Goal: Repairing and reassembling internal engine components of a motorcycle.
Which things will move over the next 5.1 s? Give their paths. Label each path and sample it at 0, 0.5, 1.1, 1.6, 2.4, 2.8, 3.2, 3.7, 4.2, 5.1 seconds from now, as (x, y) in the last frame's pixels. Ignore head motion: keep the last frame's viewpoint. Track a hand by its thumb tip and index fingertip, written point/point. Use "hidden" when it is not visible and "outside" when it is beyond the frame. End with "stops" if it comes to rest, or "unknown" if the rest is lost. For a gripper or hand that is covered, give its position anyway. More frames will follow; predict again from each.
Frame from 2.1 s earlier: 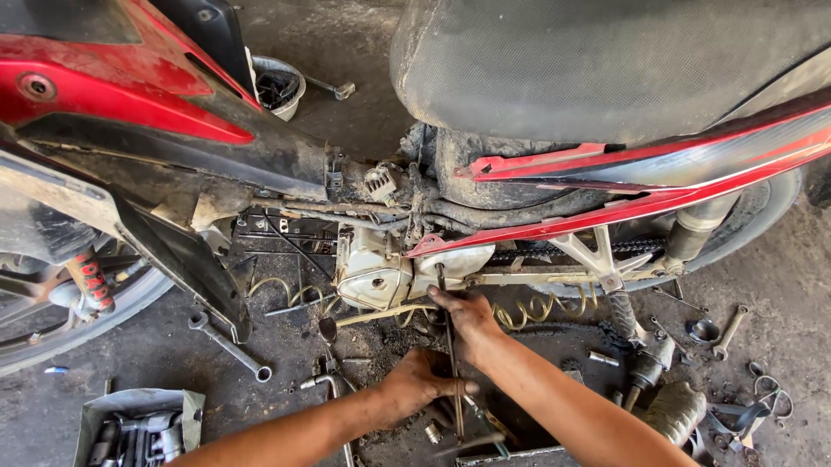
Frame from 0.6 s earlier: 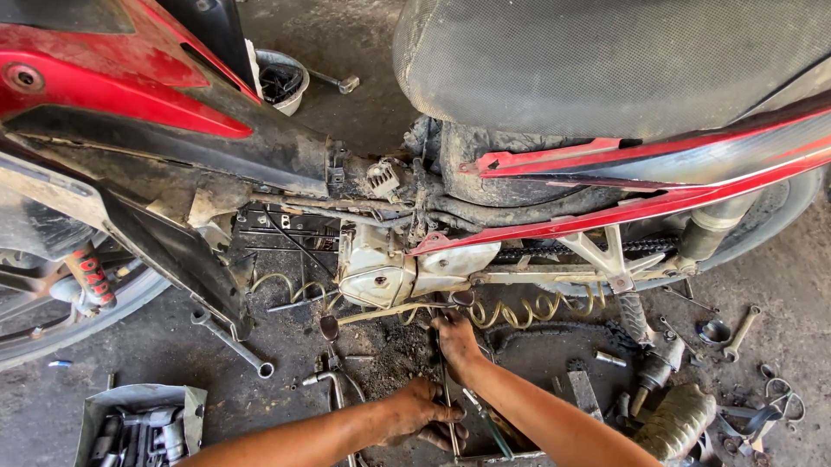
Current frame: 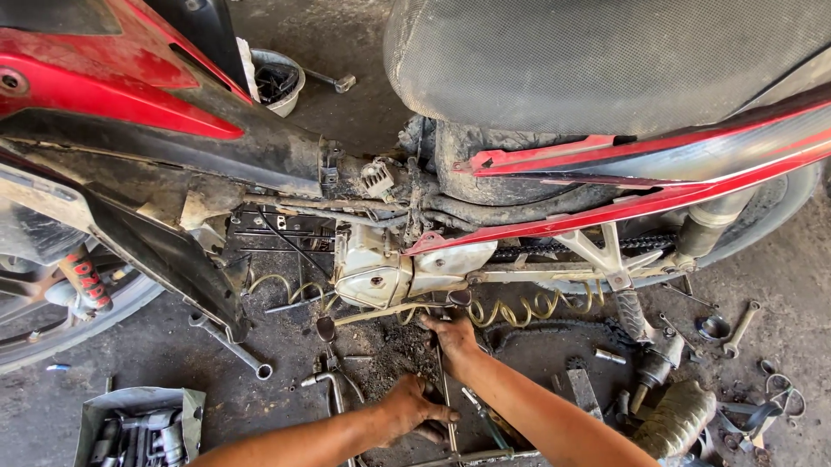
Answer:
left hand: (454, 414)/(441, 401) (463, 406)/(452, 397) (456, 399)/(449, 395) (462, 397)/(455, 395) (458, 387)/(447, 383) (450, 380)/(437, 367) (450, 380)/(436, 364) (448, 377)/(430, 359) (448, 379)/(430, 361) (448, 369)/(429, 355)
right hand: (427, 316)/(424, 327) (434, 323)/(446, 331) (438, 321)/(445, 323) (470, 359)/(460, 341) (459, 454)/(472, 434) (448, 448)/(457, 443) (446, 447)/(454, 444) (448, 445)/(437, 447) (453, 449)/(458, 445) (459, 435)/(451, 438)

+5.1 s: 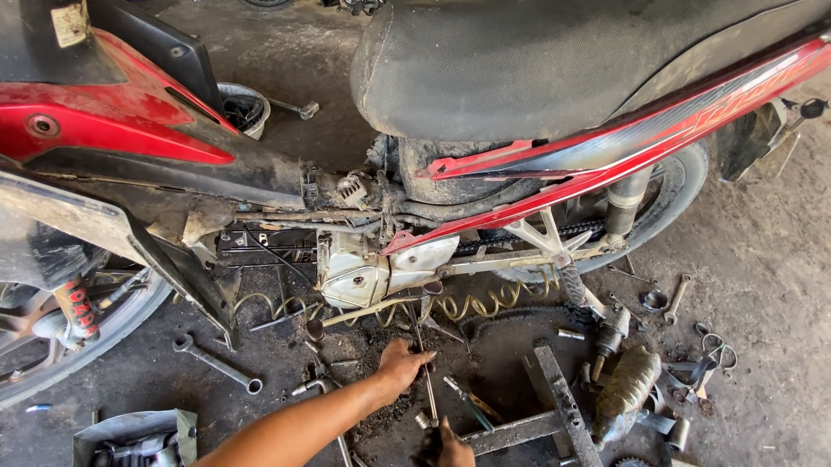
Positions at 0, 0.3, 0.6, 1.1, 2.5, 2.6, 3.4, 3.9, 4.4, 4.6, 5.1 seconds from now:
long metal T-handle socket wrench: (425, 363) (423, 364) (423, 364) (424, 365) (426, 366) (426, 366) (445, 371) (427, 327) stops
left hand: (431, 354)/(414, 346) (429, 357)/(411, 347) (431, 355)/(411, 345) (432, 354)/(414, 346) (451, 413)/(440, 424) (453, 414)/(440, 423) (442, 392)/(425, 390) (433, 329)/(421, 320) (430, 312)/(430, 314) (438, 330)/(441, 333) (439, 325)/(425, 323)
right hand: (447, 421)/(440, 424) (444, 425)/(431, 426) (431, 431)/(441, 429) (453, 418)/(428, 423) (446, 393)/(431, 393) (446, 392)/(431, 394) (443, 418)/(431, 417) (439, 395)/(437, 392) (433, 407)/(455, 382) (452, 403)/(423, 397) (469, 392)/(437, 400)

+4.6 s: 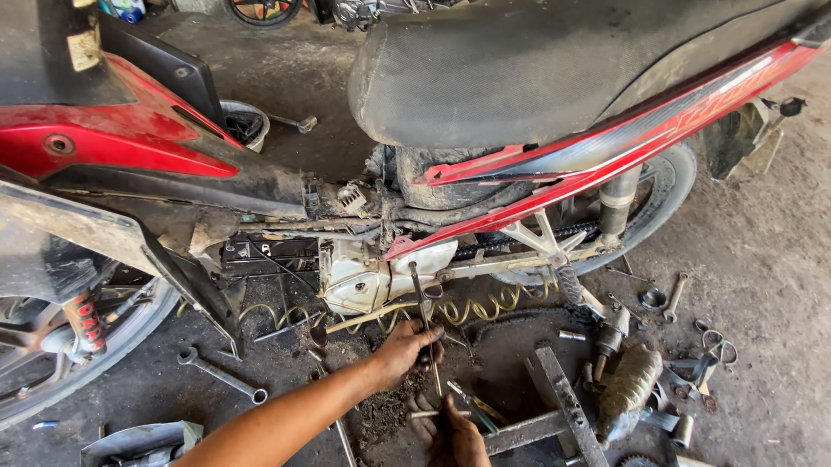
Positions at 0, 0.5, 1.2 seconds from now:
left hand: (439, 332)/(441, 335) (439, 327)/(426, 326) (441, 326)/(413, 319)
right hand: (455, 404)/(427, 399) (472, 393)/(441, 402) (469, 410)/(482, 403)

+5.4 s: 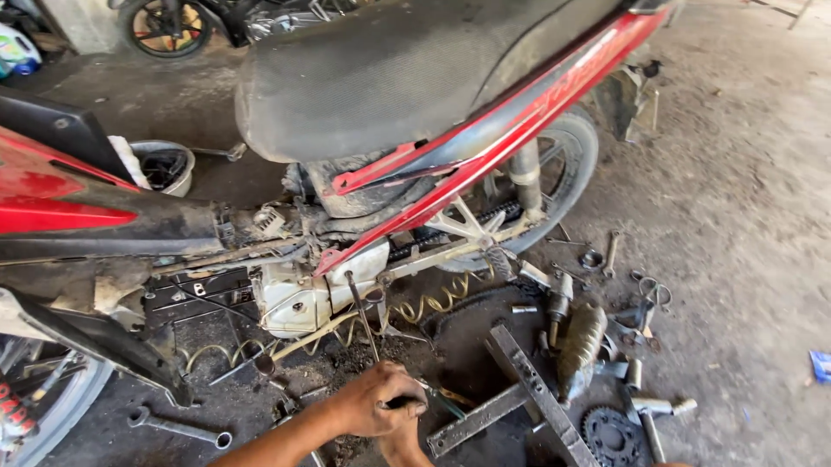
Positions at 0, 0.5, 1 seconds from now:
long metal T-handle socket wrench: (367, 332) (369, 366) (375, 431)
left hand: (415, 411)/(414, 404) outside/(424, 441) (358, 446)/(378, 407)

